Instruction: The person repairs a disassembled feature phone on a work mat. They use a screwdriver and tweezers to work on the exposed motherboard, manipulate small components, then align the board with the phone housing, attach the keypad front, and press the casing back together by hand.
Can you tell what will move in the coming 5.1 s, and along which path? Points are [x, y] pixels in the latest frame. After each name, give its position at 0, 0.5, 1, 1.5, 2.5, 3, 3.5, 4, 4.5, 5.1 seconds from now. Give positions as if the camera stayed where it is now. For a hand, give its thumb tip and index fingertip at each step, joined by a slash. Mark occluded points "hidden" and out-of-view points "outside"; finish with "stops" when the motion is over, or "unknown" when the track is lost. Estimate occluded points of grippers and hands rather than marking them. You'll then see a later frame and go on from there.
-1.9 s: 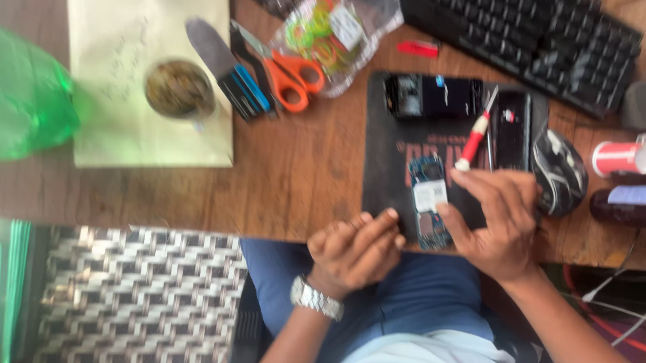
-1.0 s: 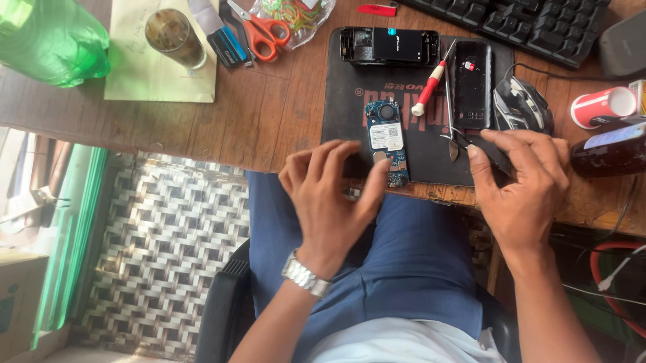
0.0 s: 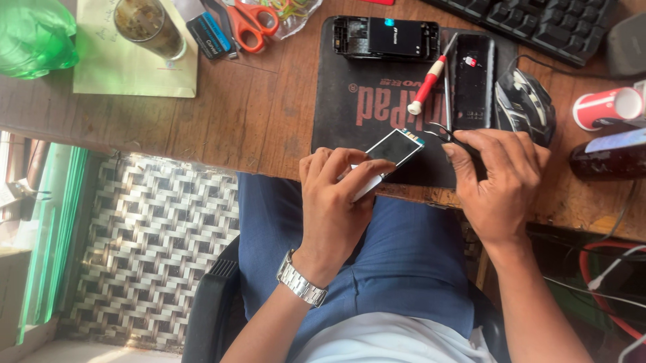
blue phone motherboard with screen: [380, 164] [375, 165] [380, 166] [379, 133] [383, 128] [381, 129] [383, 130] [382, 131] [371, 139] [365, 138]
black curved tweezers: [460, 144] [454, 139] [461, 142] [459, 148] [459, 148] [459, 148] [459, 148] [462, 147] [474, 149] [492, 168]
left hand: [375, 185]/[392, 162] [375, 185]/[391, 167] [390, 187]/[389, 164] [394, 142]/[381, 110] [397, 138]/[364, 100] [395, 141]/[363, 108] [392, 145]/[361, 114] [389, 147]/[362, 117] [373, 157]/[355, 120] [367, 154]/[349, 119]
right hand: [444, 145]/[461, 143] [443, 145]/[458, 140] [450, 143]/[466, 134] [497, 160]/[505, 154] unknown

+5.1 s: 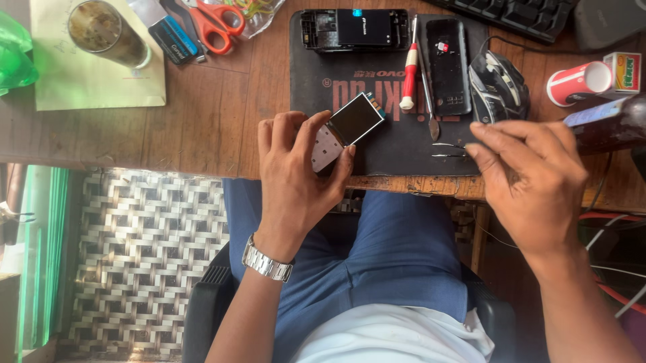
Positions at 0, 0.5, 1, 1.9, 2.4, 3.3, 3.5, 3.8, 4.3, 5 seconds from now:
blue phone motherboard with screen: [343, 132] [344, 135] [344, 139] [352, 150] stops
red and white screwdriver: [410, 71] [410, 69] [422, 94] [438, 133] [440, 133] [439, 133] [440, 134] [438, 134] [447, 143] [445, 147]
left hand: [347, 148]/[326, 115] [348, 152]/[328, 116] [349, 159]/[330, 117] [359, 169]/[333, 138] stops
right hand: [469, 145]/[473, 126] [409, 90]/[413, 65] [418, 125]/[423, 92] [402, 121]/[417, 118] [401, 120]/[415, 119] [401, 123]/[414, 120] [400, 121]/[414, 123] [400, 123]/[414, 121] [411, 129]/[424, 127] [409, 129]/[424, 131]

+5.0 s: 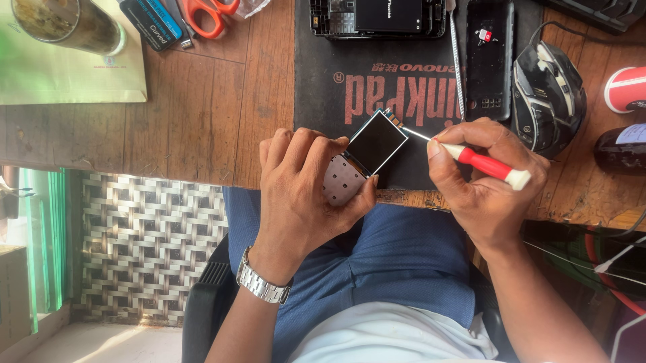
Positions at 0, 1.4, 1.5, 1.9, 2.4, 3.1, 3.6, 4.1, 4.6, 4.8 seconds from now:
blue phone motherboard with screen: [362, 158] [362, 157] [362, 158] [362, 158] [361, 157] [363, 160] [363, 160] [362, 159] [360, 134] [363, 132]
red and white screwdriver: [474, 159] [473, 159] [475, 159] [473, 155] [469, 155] [473, 157] [463, 156] [463, 155] [502, 152] [494, 151]
left hand: [375, 182]/[343, 147] [375, 183]/[343, 148] [375, 182]/[343, 147] [375, 180]/[342, 145] [367, 184]/[339, 146] [369, 187]/[343, 149] [373, 189]/[343, 150] [369, 190]/[342, 150] [351, 153]/[344, 155] [354, 136]/[344, 138]
right hand: [433, 137]/[451, 140] [434, 140]/[449, 138] [432, 138]/[448, 138] [434, 137]/[449, 138] [431, 137]/[445, 137] [434, 139]/[448, 139] [426, 136]/[440, 139] [426, 136]/[440, 139] [466, 131]/[486, 129] [460, 131]/[476, 124]

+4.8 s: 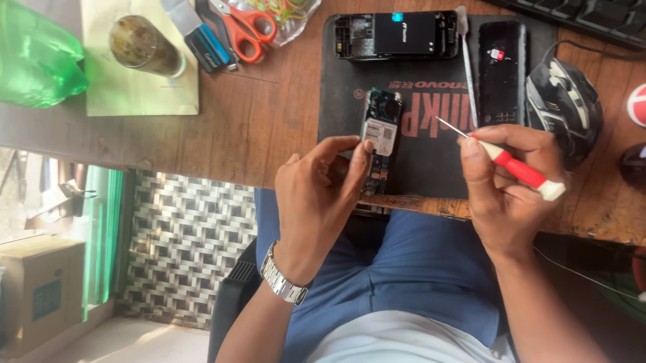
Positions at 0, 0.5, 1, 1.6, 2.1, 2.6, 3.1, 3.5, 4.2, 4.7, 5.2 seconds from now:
blue phone motherboard with screen: [380, 141] [383, 131] [383, 131] [383, 120] [383, 120] [384, 121] [385, 124] [380, 130] [385, 124] stops
black curved tweezers: hidden hidden hidden hidden hidden hidden hidden hidden [507, 158] [575, 180] [399, 146]
red and white screwdriver: [507, 161] [492, 181] [485, 164] [468, 153] [452, 157] [457, 154] [450, 163] [466, 179] [436, 87] stops
left hand: [371, 145]/[362, 147] [360, 155]/[350, 149] [361, 194]/[384, 126] [369, 160]/[387, 125] [371, 160]/[388, 124] [367, 163]/[388, 126] [366, 161]/[387, 133] [363, 189]/[364, 84] [373, 174]/[334, 122] [375, 174]/[333, 127] [372, 176]/[352, 162]
right hand: [473, 142]/[489, 136] [448, 162]/[465, 151] [439, 167]/[450, 159] [424, 159]/[434, 143] [409, 160]/[416, 149] [416, 159]/[422, 149] [411, 163]/[420, 154] [419, 173]/[434, 159] [489, 155]/[504, 143] [535, 175]/[555, 167] [383, 153]/[387, 135]

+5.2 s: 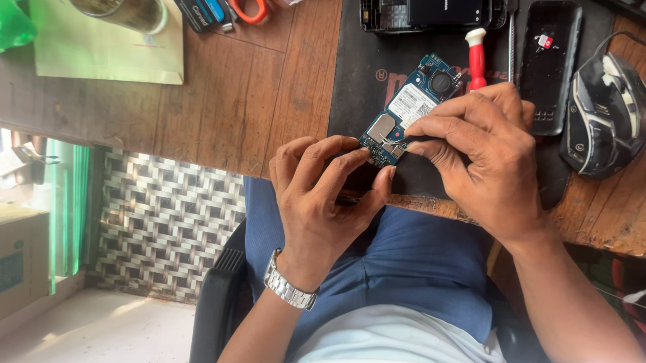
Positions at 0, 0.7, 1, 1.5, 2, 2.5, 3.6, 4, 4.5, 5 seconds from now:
black curved tweezers: [421, 140] [417, 142] [417, 142] [416, 142] [412, 141] [408, 153] [396, 162] stops
right hand: [401, 146]/[408, 127] [406, 155]/[411, 137] [404, 154]/[408, 135] [400, 149]/[406, 131] [399, 148]/[404, 131] [399, 155]/[406, 142] [399, 169]/[401, 155] [391, 168]/[396, 154] [400, 168]/[398, 153] [402, 170]/[397, 157]

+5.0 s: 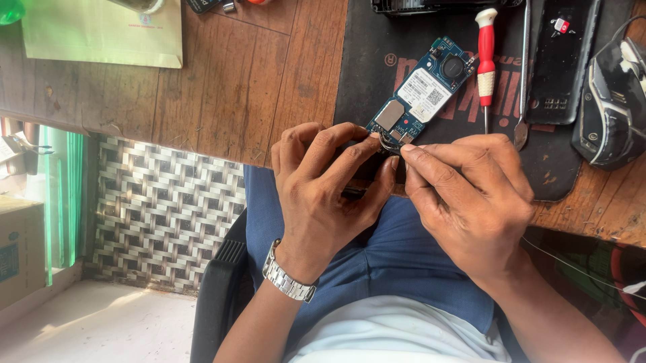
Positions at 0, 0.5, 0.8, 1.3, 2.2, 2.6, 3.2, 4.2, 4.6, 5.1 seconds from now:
black curved tweezers: [401, 152] [418, 125] [415, 114] [419, 130] [405, 146] [404, 152] [426, 141] [493, 169] [513, 174] [529, 163]
left hand: [391, 163]/[376, 140] [392, 164]/[379, 141] [392, 162]/[379, 141] [390, 162]/[378, 139] [390, 163]/[377, 142] [391, 164]/[377, 142] [391, 164]/[377, 142] [401, 167]/[382, 151] [397, 174]/[384, 148] [394, 178]/[385, 118]
right hand: [410, 160]/[407, 146] [429, 121]/[424, 119] [425, 100]/[421, 99] [418, 130]/[422, 125] [409, 168]/[408, 158] [407, 171]/[409, 170] [435, 153]/[450, 155] [483, 180]/[508, 164] [503, 177]/[523, 159] [516, 205]/[533, 154]

